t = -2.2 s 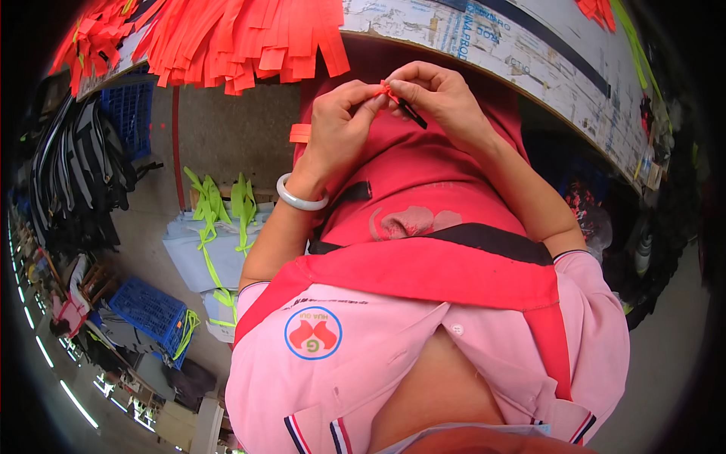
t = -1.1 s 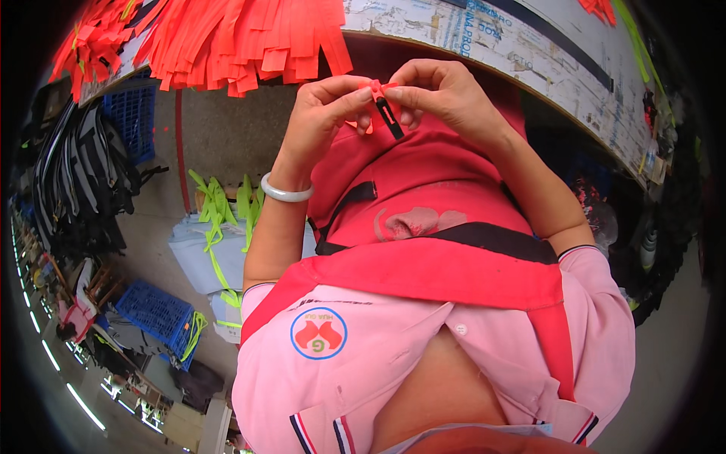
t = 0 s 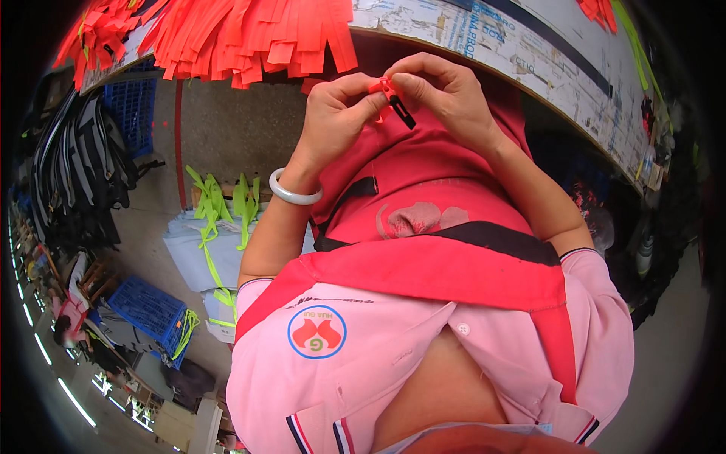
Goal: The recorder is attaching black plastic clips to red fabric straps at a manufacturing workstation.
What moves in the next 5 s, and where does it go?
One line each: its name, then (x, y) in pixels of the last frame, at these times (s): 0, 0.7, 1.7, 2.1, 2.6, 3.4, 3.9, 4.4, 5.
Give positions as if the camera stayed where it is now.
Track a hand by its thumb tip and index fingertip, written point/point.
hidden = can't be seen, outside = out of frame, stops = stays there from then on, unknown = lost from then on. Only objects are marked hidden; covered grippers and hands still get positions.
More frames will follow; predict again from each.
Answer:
red fabric strap: (365, 89) (355, 102) (357, 102) (359, 107) (360, 107) (362, 102) (362, 97) outside outside
black plastic clip with red tip: (399, 109) (398, 119) (392, 120) (395, 125) (396, 125) (389, 126) (345, 39) outside outside
left hand: (385, 96)/(391, 89) (384, 108)/(389, 101) (377, 111)/(393, 96) (380, 112)/(392, 104) (383, 112)/(393, 108) (376, 106)/(388, 99) (363, 96)/(363, 94) (337, 63)/(341, 53) (394, 108)/(400, 104)
right hand: (397, 82)/(394, 78) (386, 109)/(391, 96) (386, 112)/(391, 99) (385, 113)/(390, 100) (386, 110)/(391, 101) (382, 104)/(387, 94) (375, 108)/(379, 95) outside outside

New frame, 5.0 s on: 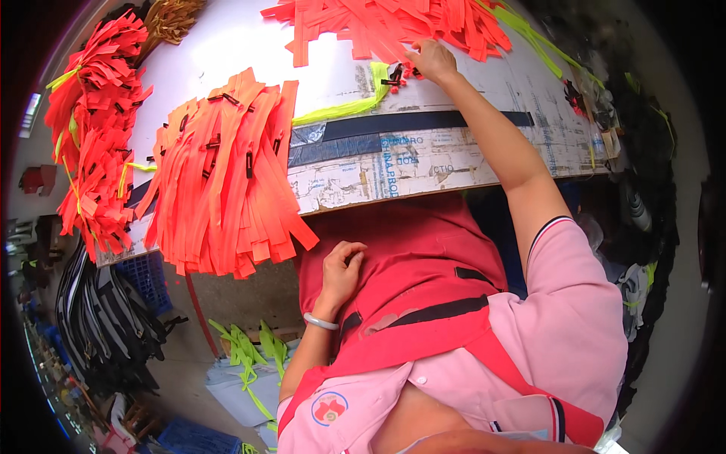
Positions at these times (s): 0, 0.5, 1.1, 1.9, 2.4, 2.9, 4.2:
small red fabric scrap: hidden (356, 58) (356, 58) (345, 153) (338, 231) (173, 287) (200, 291)
bunch of red fabric straps: (380, 25) (380, 25) (354, 21) (332, 50) (313, 81) (317, 2) (346, 233)
left hand: (360, 254)/(363, 249) (360, 243)/(362, 239) (358, 240)/(362, 235) (354, 235)/(360, 231) (326, 211)/(338, 206) (169, 315)/(167, 315) (355, 158)/(350, 125)
right hand: (405, 54)/(411, 53) (358, 43)/(381, 35) (362, 35)/(375, 27) (335, 66)/(344, 60) (329, 79)/(332, 74) outside (376, 171)/(353, 138)

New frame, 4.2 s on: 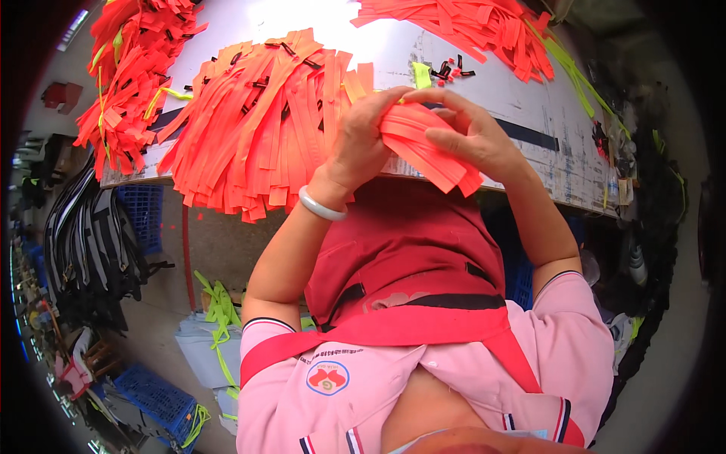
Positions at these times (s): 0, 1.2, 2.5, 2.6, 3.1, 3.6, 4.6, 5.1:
bunch of red fabric straps: (420, 142) (348, 199) (362, 199) (367, 196) (358, 223) (357, 217) (357, 198) (388, 200)
left hand: (405, 121)/(409, 91) (372, 195)/(377, 196) (390, 209)/(395, 206) (396, 214)/(400, 209) (380, 180)/(385, 181) (358, 161)/(380, 176) (353, 149)/(361, 153) (390, 172)/(389, 170)
right hand: (428, 131)/(409, 103) (351, 183)/(352, 178) (362, 156)/(353, 139) (360, 153)/(357, 123) (347, 180)/(327, 160) (375, 154)/(376, 158) (366, 204)/(365, 205) (404, 160)/(398, 163)

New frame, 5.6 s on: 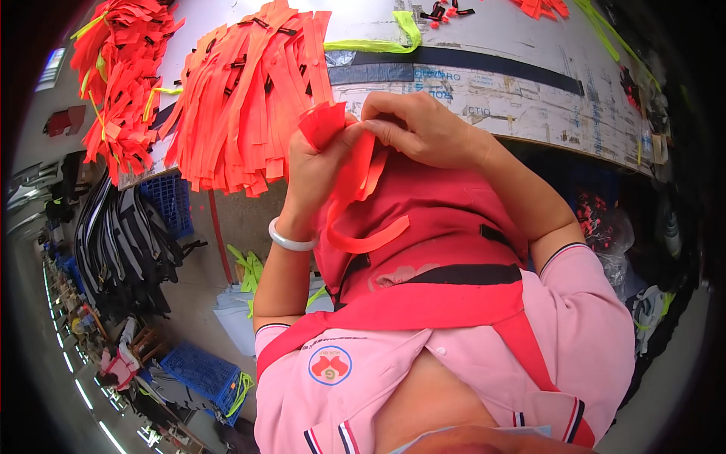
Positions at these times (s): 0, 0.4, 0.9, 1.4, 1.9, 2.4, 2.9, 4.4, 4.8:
bunch of red fabric straps: (346, 159) (366, 161) (355, 175) (335, 177) (277, 213) (363, 195) (356, 186) (362, 192) (364, 191)
handful of black plastic clips: (445, 12) (445, 12) (437, 10) (481, 18) (482, 39) (467, 37) (437, 81) (402, 132) (403, 133)
left hand: (357, 129)/(359, 129) (373, 132)/(376, 133) (372, 152)/(373, 154) (329, 152)/(334, 143) (272, 178)/(269, 169) (371, 170)/(372, 163) (367, 158)/(371, 150) (377, 162)/(381, 158) (377, 163)/(382, 158)
right hand: (367, 122)/(374, 123) (370, 140)/(375, 146) (419, 17)/outside outside/(466, 3) (473, 37)/(475, 32) (458, 38)/(460, 32) (429, 70)/(427, 77) (389, 151)/(385, 146) (391, 152)/(383, 147)

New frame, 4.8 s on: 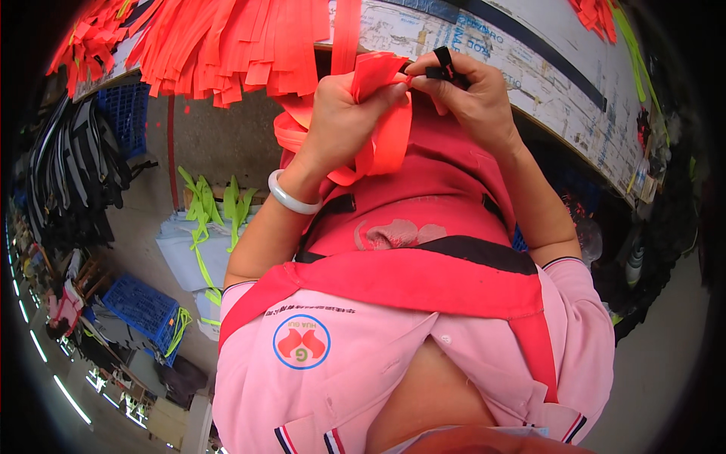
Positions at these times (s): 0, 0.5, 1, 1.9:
bunch of red fabric straps: (372, 119) (368, 122) (359, 122) (350, 122)
handful of black plastic clips: (444, 68) (436, 76) (495, 68) (461, 90)
black plastic clip with red tip: (407, 76) (396, 75) (407, 92) (402, 111)
left hand: (398, 92)/(404, 88) (396, 90)/(400, 81) (385, 90)/(390, 76) (373, 97)/(378, 82)
right hand: (421, 84)/(413, 75) (410, 93)/(402, 81) (458, 63)/(454, 67) (424, 86)/(425, 87)

